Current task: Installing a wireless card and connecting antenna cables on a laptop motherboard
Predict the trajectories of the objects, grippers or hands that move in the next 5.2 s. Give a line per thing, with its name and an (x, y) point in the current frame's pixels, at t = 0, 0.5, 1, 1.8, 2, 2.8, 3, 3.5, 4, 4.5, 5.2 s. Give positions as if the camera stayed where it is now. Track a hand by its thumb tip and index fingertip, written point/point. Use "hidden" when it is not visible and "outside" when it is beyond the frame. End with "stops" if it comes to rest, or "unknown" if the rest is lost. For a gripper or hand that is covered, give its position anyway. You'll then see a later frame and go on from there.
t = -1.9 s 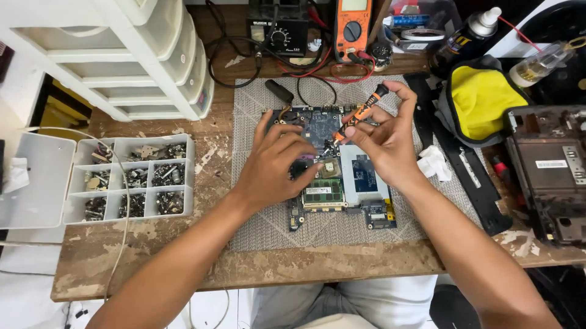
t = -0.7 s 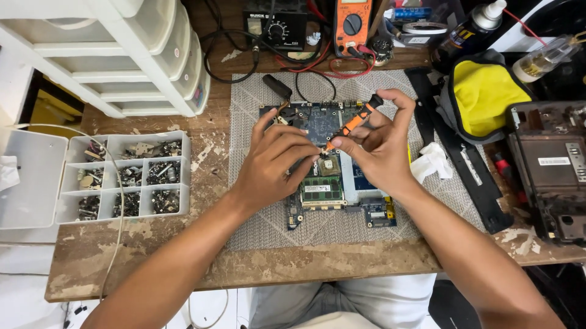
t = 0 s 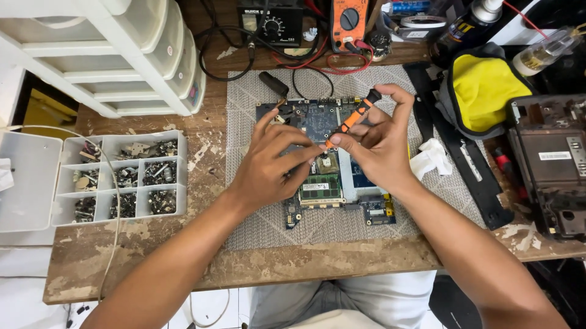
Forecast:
orange and black precision screwdriver: (353, 118) (365, 111) (365, 110) (379, 112) (391, 112) (386, 115) stops
yellow and black toothbrush: (411, 154) (411, 154) (411, 154) (411, 154) (411, 154) (408, 138) (406, 132) (374, 112) (363, 123) (358, 129) (355, 141)
small silver metal bracket: (320, 152) (321, 149) (320, 150) (313, 140) (310, 141) (313, 143) (313, 145) (312, 150) (310, 152) (313, 155) (321, 163)
left hand: (312, 158)/(322, 156) (314, 171)/(319, 146) (318, 171)/(320, 153) (305, 146)/(291, 127) (305, 149)/(293, 128) (308, 153)/(302, 131) (310, 155)/(303, 132) (313, 160)/(309, 136) (312, 160)/(310, 136) (314, 164)/(312, 134) (317, 171)/(315, 133)
right hand: (339, 137)/(379, 91) (356, 120)/(391, 79) (353, 121)/(386, 77) (377, 118)/(377, 83) (384, 129)/(382, 95) (403, 125)/(405, 113) (401, 119)/(406, 109) (375, 122)/(367, 111) (359, 132)/(357, 126) (349, 137)/(345, 133) (325, 157)/(321, 149)

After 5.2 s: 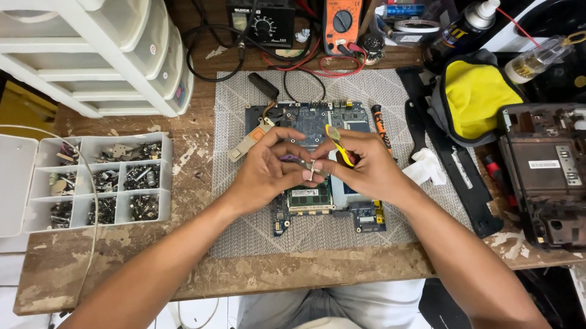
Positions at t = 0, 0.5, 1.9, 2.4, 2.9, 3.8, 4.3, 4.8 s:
yellow and black toothbrush: (343, 153) (348, 147) (350, 141) (351, 142) (350, 146) (344, 151) (349, 150) (337, 155)
small silver metal bracket: (311, 170) (312, 166) (317, 159) (315, 160) (313, 160) (300, 148) (294, 138) (301, 145)
left hand: (307, 178)/(306, 139) (307, 176)/(305, 138) (305, 170)/(305, 139) (307, 169)/(304, 143) (310, 171)/(313, 162) (297, 155)/(301, 153) (290, 147)/(296, 145) (298, 154)/(302, 151)
right hand: (315, 164)/(312, 156) (323, 158)/(319, 153) (329, 148)/(322, 154) (328, 153)/(321, 148) (324, 157)/(319, 152) (343, 151)/(331, 158) (342, 150)/(335, 162) (331, 153)/(322, 163)

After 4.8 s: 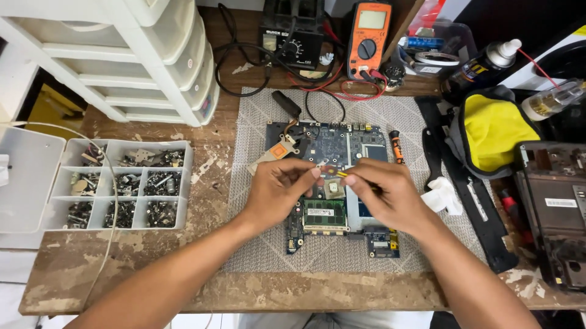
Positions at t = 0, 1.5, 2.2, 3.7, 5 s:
yellow and black toothbrush: (357, 179) (383, 175) (375, 171) (365, 183) (359, 180)
small silver metal bracket: (320, 165) (331, 185) (326, 176) (334, 195) (327, 180)
left hand: (318, 175)/(321, 172) (323, 189)/(331, 188) (316, 181)/(322, 184) (330, 205)/(342, 183) (324, 199)/(326, 170)
right hand: (351, 176)/(340, 186) (372, 170)/(374, 194) (363, 165)/(366, 187) (343, 185)/(334, 186) (349, 178)/(342, 177)

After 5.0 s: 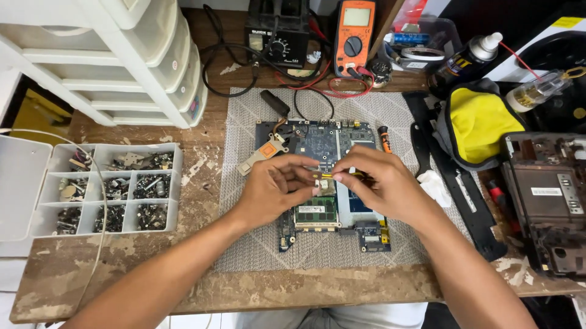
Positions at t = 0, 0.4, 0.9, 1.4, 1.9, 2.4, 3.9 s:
left hand: (315, 196)/(316, 167) (311, 190)/(311, 162) (315, 189)/(313, 161) (313, 186)/(309, 156) (313, 191)/(311, 161) stops

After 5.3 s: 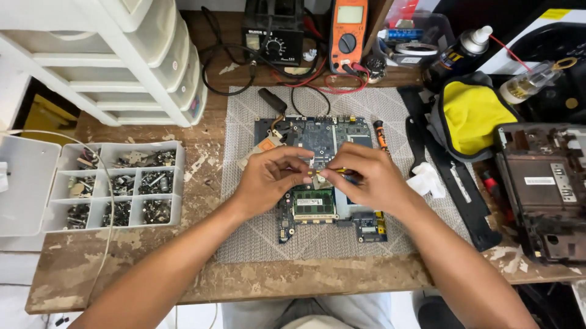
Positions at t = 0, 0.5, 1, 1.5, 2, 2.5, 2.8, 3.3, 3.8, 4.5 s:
yellow and black toothbrush: (337, 171) (338, 164) (338, 179) (336, 169) (341, 167) (340, 170) (338, 174) (334, 175) (353, 162) (350, 159)
small silver metal bracket: (310, 168) (309, 166) (302, 160) (306, 164) (310, 169) (311, 171) (310, 168) stops
left hand: (312, 179)/(312, 152) (310, 178)/(309, 150) (305, 173)/(301, 146) (308, 177)/(307, 149) (311, 183)/(312, 154) (309, 184)/(311, 155) (307, 180)/(311, 154) (309, 183)/(312, 157) (307, 179)/(312, 154) (308, 178)/(314, 153)
right hand: (323, 171)/(328, 176) (324, 162)/(327, 167) (322, 177)/(326, 179) (325, 168)/(327, 172) (329, 164)/(332, 170) (328, 166)/(331, 172) (324, 169)/(326, 175) (321, 175)/(324, 182) (337, 161)/(341, 169) (335, 156)/(341, 163)

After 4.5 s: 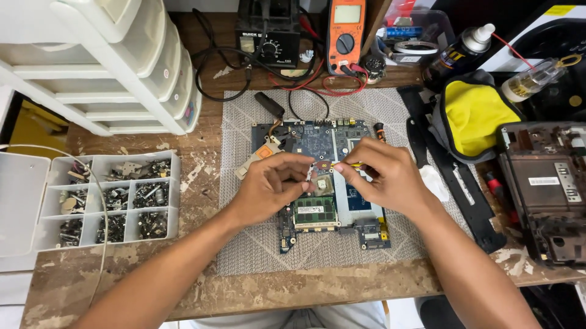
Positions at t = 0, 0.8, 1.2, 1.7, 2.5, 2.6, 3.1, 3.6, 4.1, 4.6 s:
yellow and black toothbrush: (352, 166) (356, 159) (349, 181) stops
left hand: (309, 187)/(315, 160) (307, 179)/(307, 159) (303, 178)/(305, 155) (304, 177)/(305, 154) (302, 178)/(303, 154) (302, 178)/(304, 154) (309, 186)/(314, 157) (306, 186)/(309, 156) (303, 182)/(305, 154) (304, 181)/(304, 154)
right hand: (336, 164)/(342, 171) (334, 169)/(335, 157) (338, 194)/(326, 183) (342, 183)/(327, 180) (338, 184)/(325, 180) (340, 187)/(327, 184) (339, 184)/(326, 176) (338, 189)/(328, 179) (332, 187)/(324, 175) (332, 190)/(327, 176)

